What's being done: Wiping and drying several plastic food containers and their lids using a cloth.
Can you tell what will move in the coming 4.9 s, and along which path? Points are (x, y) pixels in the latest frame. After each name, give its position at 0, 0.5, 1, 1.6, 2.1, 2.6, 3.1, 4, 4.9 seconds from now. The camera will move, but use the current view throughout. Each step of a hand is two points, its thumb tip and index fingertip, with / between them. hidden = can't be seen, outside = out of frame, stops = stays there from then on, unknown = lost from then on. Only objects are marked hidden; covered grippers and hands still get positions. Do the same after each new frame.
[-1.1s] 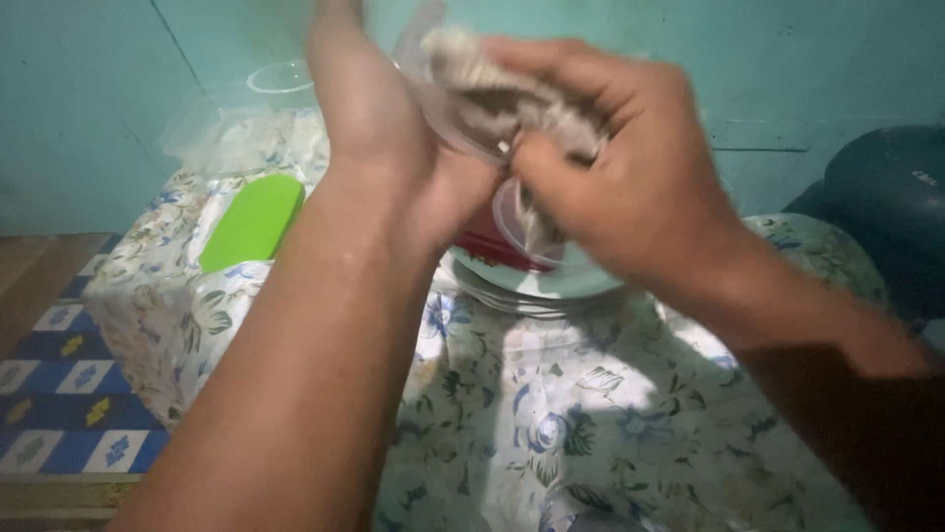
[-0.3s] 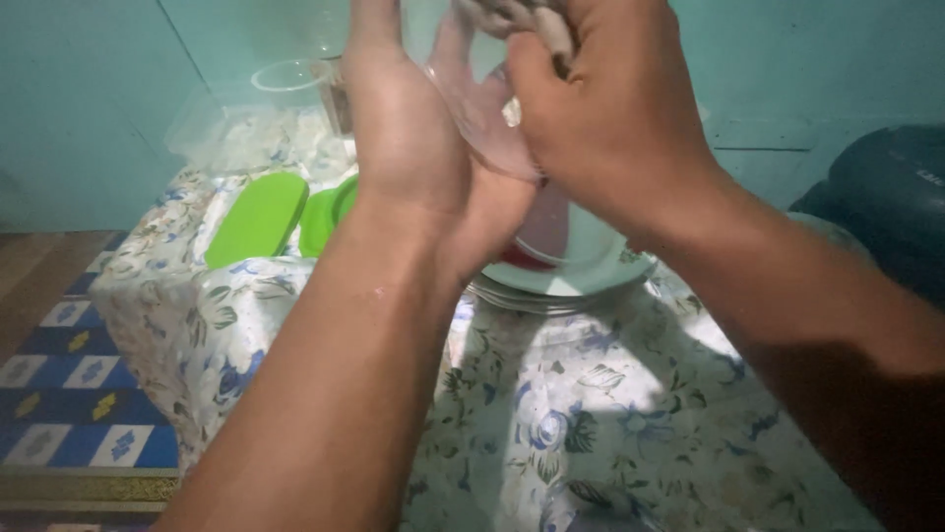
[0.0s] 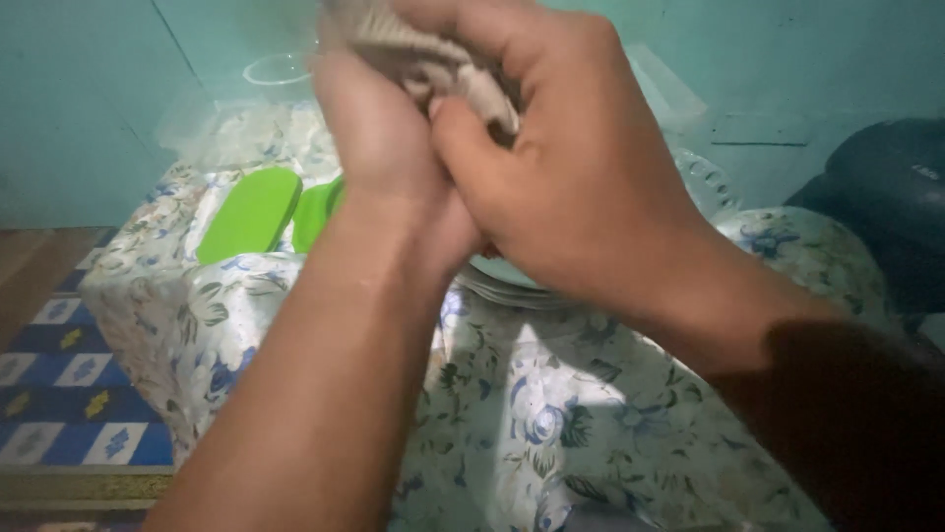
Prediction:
clear round plastic lid: (406, 66) (415, 64) (526, 92) (491, 131) (525, 143) (522, 141) (524, 136) (491, 94) hidden
beige cloth: (428, 62) (453, 79) (604, 187) (553, 169) (570, 112) (565, 108) (572, 124) (565, 217) (609, 191)
left hand: outside outside outside outside/(535, 52) outside/(609, 51) outside/(583, 32) outside/(580, 56) outside outside/(566, 31)
right hand: (460, 95)/(414, 27) (491, 105)/(432, 60) (611, 81)/(562, 96) (510, 186)/(506, 115) (524, 88)/(511, 39) (537, 92)/(518, 58) (544, 108)/(508, 39) (532, 209)/(507, 186) (593, 141)/(521, 115)

